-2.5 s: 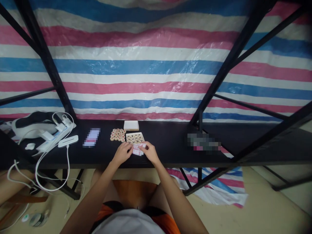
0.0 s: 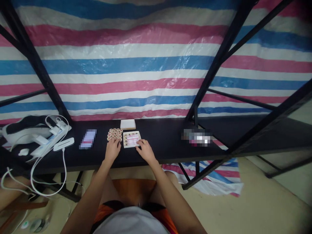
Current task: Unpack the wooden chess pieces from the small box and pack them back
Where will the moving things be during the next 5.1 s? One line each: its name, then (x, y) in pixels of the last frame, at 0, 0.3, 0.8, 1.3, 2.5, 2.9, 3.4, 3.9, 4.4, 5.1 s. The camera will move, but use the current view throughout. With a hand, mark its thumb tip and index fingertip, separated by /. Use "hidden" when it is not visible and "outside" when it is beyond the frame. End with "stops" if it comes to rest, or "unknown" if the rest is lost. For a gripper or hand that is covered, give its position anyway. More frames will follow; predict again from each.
round wooden chess piece: hidden hidden (119, 142) (133, 141) (137, 144) hidden hidden hidden hidden hidden
round wooden chess piece: hidden hidden hidden hidden hidden hidden hidden (118, 144) (134, 142) (133, 143)
left hand: (119, 143)/(121, 140) (121, 145)/(122, 140) (121, 145)/(122, 145) (135, 143)/(136, 141) (127, 146)/(127, 146) (126, 146)/(128, 146) (118, 141)/(119, 138) (119, 144)/(121, 143) (135, 144)/(136, 145) (133, 145)/(135, 143)

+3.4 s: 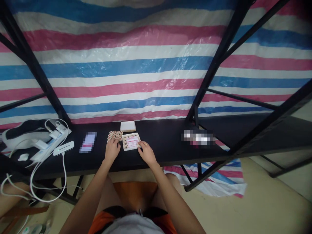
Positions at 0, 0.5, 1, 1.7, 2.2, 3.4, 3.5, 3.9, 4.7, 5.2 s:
round wooden chess piece: hidden (118, 147) (134, 146) (133, 146) (134, 146) (134, 146) (134, 146) (134, 146) (134, 146) hidden
round wooden chess piece: hidden hidden hidden hidden hidden (113, 143) (117, 145) (130, 147) stops
left hand: (118, 144)/(119, 141) (119, 148)/(121, 147) (135, 147)/(137, 148) (133, 148)/(135, 146) (126, 146)/(127, 143) (117, 148)/(118, 146) (119, 148)/(120, 146) (131, 147)/(133, 148) (115, 144)/(115, 139) (120, 145)/(120, 143)

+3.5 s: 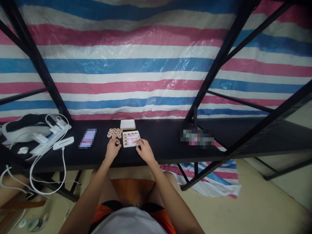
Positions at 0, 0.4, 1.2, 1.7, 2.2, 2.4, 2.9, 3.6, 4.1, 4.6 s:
round wooden chess piece: (117, 142) (129, 143) (130, 143) (130, 143) hidden hidden hidden hidden hidden hidden
round wooden chess piece: hidden (114, 138) (113, 137) (117, 140) (125, 144) (126, 144) (125, 144) (126, 143) (126, 143) hidden
round wooden chess piece: hidden hidden hidden hidden (109, 135) (109, 135) (109, 135) (110, 137) (111, 138) (125, 139)
left hand: (119, 144)/(120, 143) (131, 144)/(132, 145) (115, 140)/(115, 135) (120, 141)/(120, 140) (128, 144)/(129, 143) (128, 144)/(129, 144) (127, 144)/(129, 142) (115, 139)/(116, 135) (111, 140)/(113, 138) (126, 139)/(128, 139)

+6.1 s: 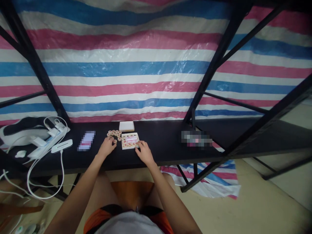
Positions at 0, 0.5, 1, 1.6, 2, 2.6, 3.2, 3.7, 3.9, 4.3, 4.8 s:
round wooden chess piece: (114, 141) (127, 140) (128, 141) (128, 141) hidden hidden hidden hidden hidden hidden hidden
round wooden chess piece: hidden (112, 138) (112, 139) (113, 139) (133, 140) (133, 142) (133, 142) hidden hidden hidden hidden
round wooden chess piece: (119, 139) (119, 139) (119, 139) (119, 139) (119, 139) (119, 139) (118, 142) (120, 143) (129, 145) (131, 144) (136, 142)
left hand: (115, 143)/(115, 143) (127, 139)/(128, 140) (117, 138)/(118, 138) (115, 141)/(116, 141) (133, 140)/(134, 141) (119, 135)/(122, 136) (118, 145)/(120, 143) (122, 144)/(122, 142) (130, 149)/(131, 145) (130, 150)/(130, 143) (122, 144)/(124, 143)

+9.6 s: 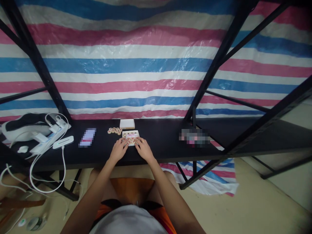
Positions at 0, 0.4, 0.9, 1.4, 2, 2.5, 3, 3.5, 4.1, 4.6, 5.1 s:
round wooden chess piece: hidden hidden (109, 132) (109, 132) (109, 132) (109, 132) (109, 132) (109, 132) (109, 131) (120, 132) (125, 134)
left hand: (128, 144)/(129, 139) (127, 144)/(129, 141) (124, 142)/(126, 139) (122, 141)/(125, 138) (127, 146)/(124, 136) (126, 146)/(125, 137) (127, 146)/(125, 137) (124, 142)/(118, 131) (110, 135)/(111, 133) (121, 133)/(121, 133) (125, 134)/(127, 135)
right hand: (136, 144)/(134, 140) (138, 143)/(134, 140) (140, 141)/(137, 138) (140, 140)/(138, 137) stops

